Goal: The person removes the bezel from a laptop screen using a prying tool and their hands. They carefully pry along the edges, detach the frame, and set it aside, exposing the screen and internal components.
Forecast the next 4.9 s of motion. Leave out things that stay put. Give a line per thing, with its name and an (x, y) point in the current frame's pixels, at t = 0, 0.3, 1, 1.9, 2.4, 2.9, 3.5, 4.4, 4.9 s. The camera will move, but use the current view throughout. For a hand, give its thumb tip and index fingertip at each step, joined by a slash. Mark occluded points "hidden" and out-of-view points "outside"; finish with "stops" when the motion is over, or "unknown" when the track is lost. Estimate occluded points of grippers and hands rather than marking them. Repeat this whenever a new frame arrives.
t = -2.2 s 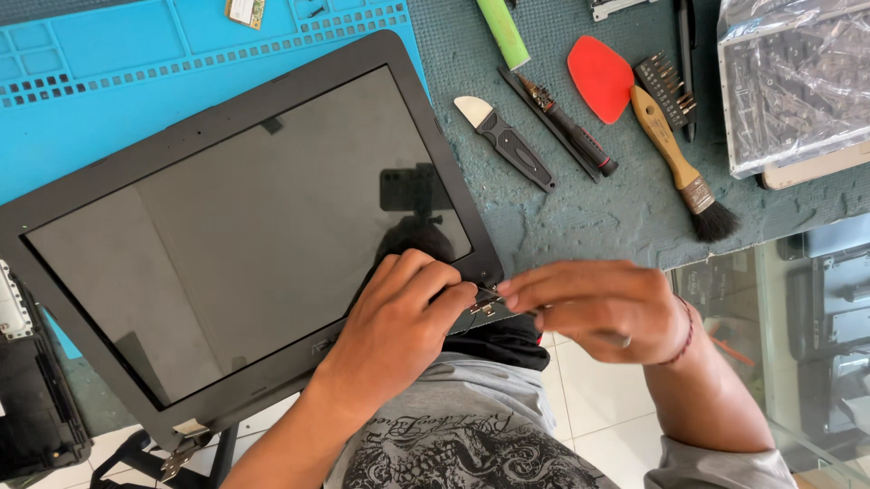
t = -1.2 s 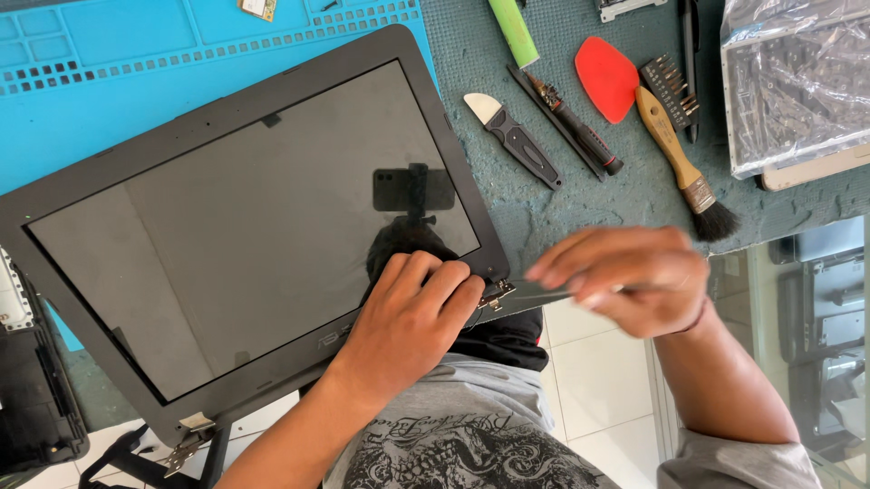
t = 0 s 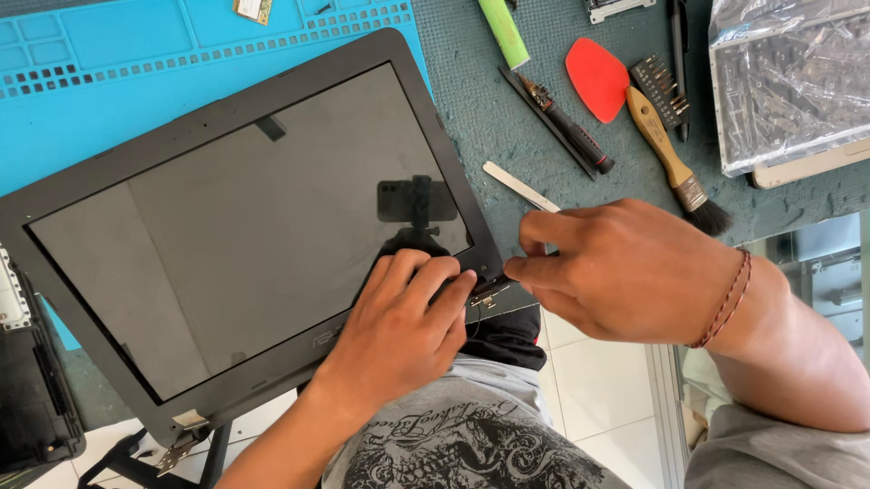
left hand: (454, 298)/(467, 276) (473, 297)/(464, 286) (467, 292)/(459, 284) (457, 297)/(458, 288) (426, 293)/(445, 296) (444, 282)/(450, 294) (455, 283)/(450, 297) (449, 287)/(451, 297) (450, 292)/(476, 277)
right hand: (532, 289)/(515, 270) (533, 288)/(546, 279) (552, 276)/(559, 288) (549, 274)/(563, 286) (519, 290)/(540, 303) (539, 304)/(550, 334) (533, 314)/(534, 310) (522, 281)/(542, 301) (500, 298)/(513, 335)

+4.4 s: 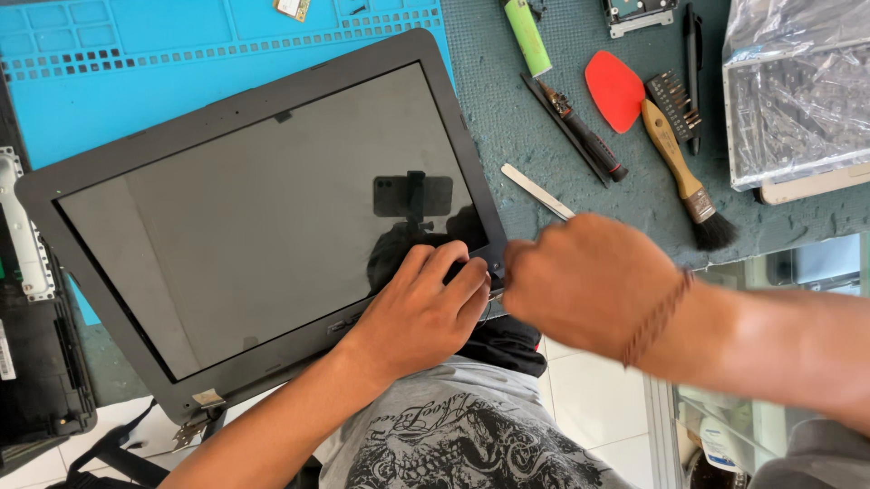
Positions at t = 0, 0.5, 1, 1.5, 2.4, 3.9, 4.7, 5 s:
black plastic screen bezel: (339, 325) (339, 325) (339, 325) (339, 325) (345, 322) (400, 294) (296, 245) (269, 206)
left hand: (470, 280)/(470, 291) (472, 285)/(496, 272) (479, 274)/(475, 280) (468, 275)/(478, 281) (480, 278)/(480, 279) (384, 334)/(387, 326) (21, 341)/outside outside/(17, 313)
right hand: (539, 279)/(558, 299) (518, 295)/(528, 332) (549, 235)/(563, 250) (537, 177)/(537, 136) (480, 202)/(493, 179) (480, 214)/(468, 150) (516, 149)/(509, 69) (516, 91)/(522, 69)

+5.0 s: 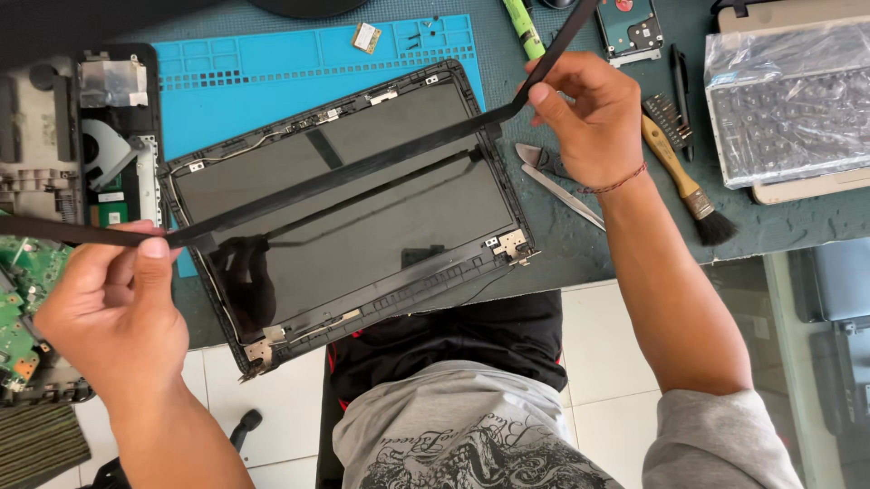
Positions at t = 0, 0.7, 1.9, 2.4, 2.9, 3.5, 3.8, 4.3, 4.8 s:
black plastic screen bezel: (340, 177) (337, 141) (347, 108) (346, 98) (346, 103) (358, 94) (343, 80) (345, 61) (337, 60)
left hand: (150, 238)/(154, 239) (137, 243)/(152, 248) (199, 244)/(158, 210) (175, 222)/(149, 191) (176, 204)/(150, 184) (194, 201)/(177, 191) (194, 206)/(170, 190) (262, 311)/(191, 213) (256, 293)/(187, 221)
right hand: (531, 91)/(535, 75) (573, 137)/(553, 92) (550, 108)/(553, 93) (561, 102)/(565, 87) (573, 115)/(569, 85) (580, 109)/(583, 74) (575, 85)/(582, 78) (582, 84)/(586, 66) (573, 91)/(568, 72)

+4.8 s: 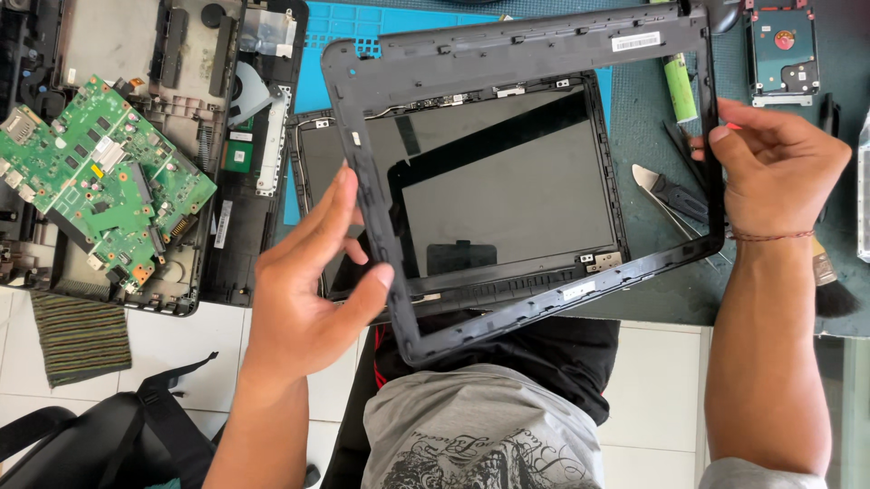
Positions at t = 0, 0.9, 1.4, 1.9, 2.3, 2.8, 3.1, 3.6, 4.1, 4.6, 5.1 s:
black plastic screen bezel: (517, 56) (534, 56) (503, 52) (444, 165) (433, 213) (363, 208) (248, 233) (217, 180) (208, 148) stops
left hand: (382, 264)/(345, 183) (356, 222)/(340, 161) (313, 191)/(304, 160) (202, 167)/(227, 167) (107, 182)/(183, 172) (41, 233)/(17, 195) (12, 344)/outside (36, 323)/(22, 314) outside (331, 277)/(308, 246) (326, 250)/(318, 262)
right hand: (715, 129)/(718, 108) (770, 127)/(787, 119) (739, 152)/(754, 116) (843, 69)/(799, 68) (654, 45)/(675, 32) (500, 2)/outside (303, 49)/outside outside (186, 32)/(177, 22) (574, 149)/(581, 133) (603, 206)/(631, 181)

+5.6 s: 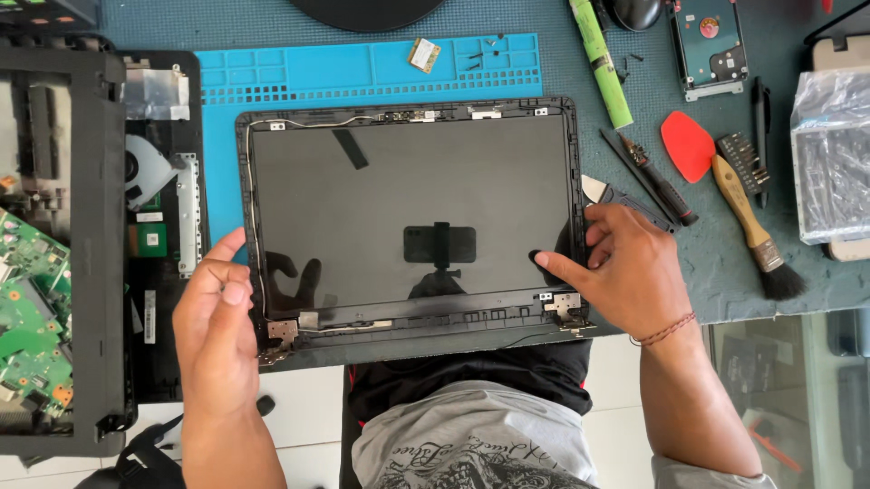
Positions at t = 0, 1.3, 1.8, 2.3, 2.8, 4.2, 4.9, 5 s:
left hand: (239, 287)/(252, 291) (305, 305)/(302, 320) (304, 304)/(302, 319) (302, 302)/(298, 314) (309, 343)/(291, 316) (248, 346)/(275, 280) (272, 339)/(282, 263) (277, 337)/(281, 263)
right hand: (544, 263)/(586, 217) (555, 223)/(570, 203) (558, 223)/(571, 201) (556, 224)/(571, 198) (558, 224)/(570, 200) (550, 224)/(568, 200) (577, 221)/(572, 198) (577, 220)/(572, 199)

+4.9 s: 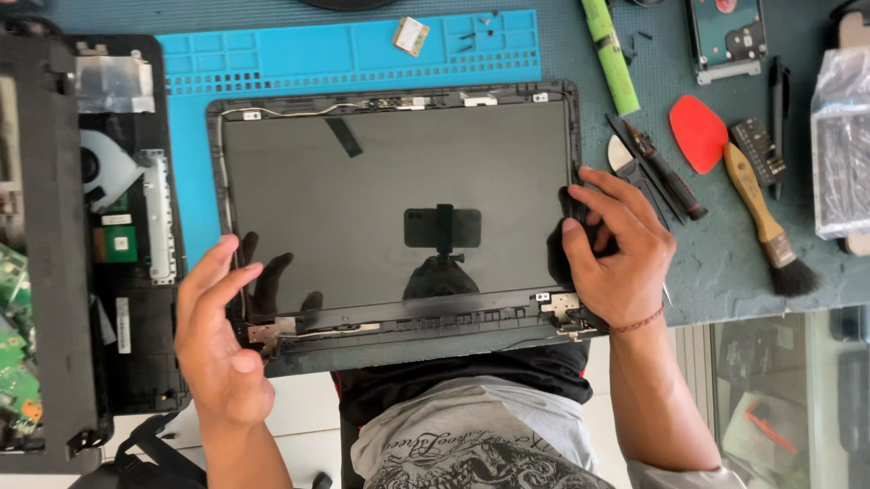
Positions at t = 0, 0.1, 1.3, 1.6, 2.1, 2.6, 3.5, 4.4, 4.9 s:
black and red screwdriver: (670, 179) (670, 179) (670, 179) (670, 179) (670, 179) (670, 179) (694, 166) (609, 287) (608, 289)
left hand: (241, 359)/(256, 270) (246, 357)/(254, 270) (563, 361)/(546, 299) (567, 362)/(543, 299) (567, 366)/(536, 307) (566, 363)/(552, 300) (567, 369)/(542, 301) stops
right hand: (576, 218)/(571, 193) (576, 217)/(571, 194) (611, 221)/(595, 214) (646, 232)/(615, 212) (630, 234)/(603, 214) (598, 229)/(594, 214) (700, 175)/(707, 171) (591, 295)/(616, 255) (596, 298)/(619, 259)

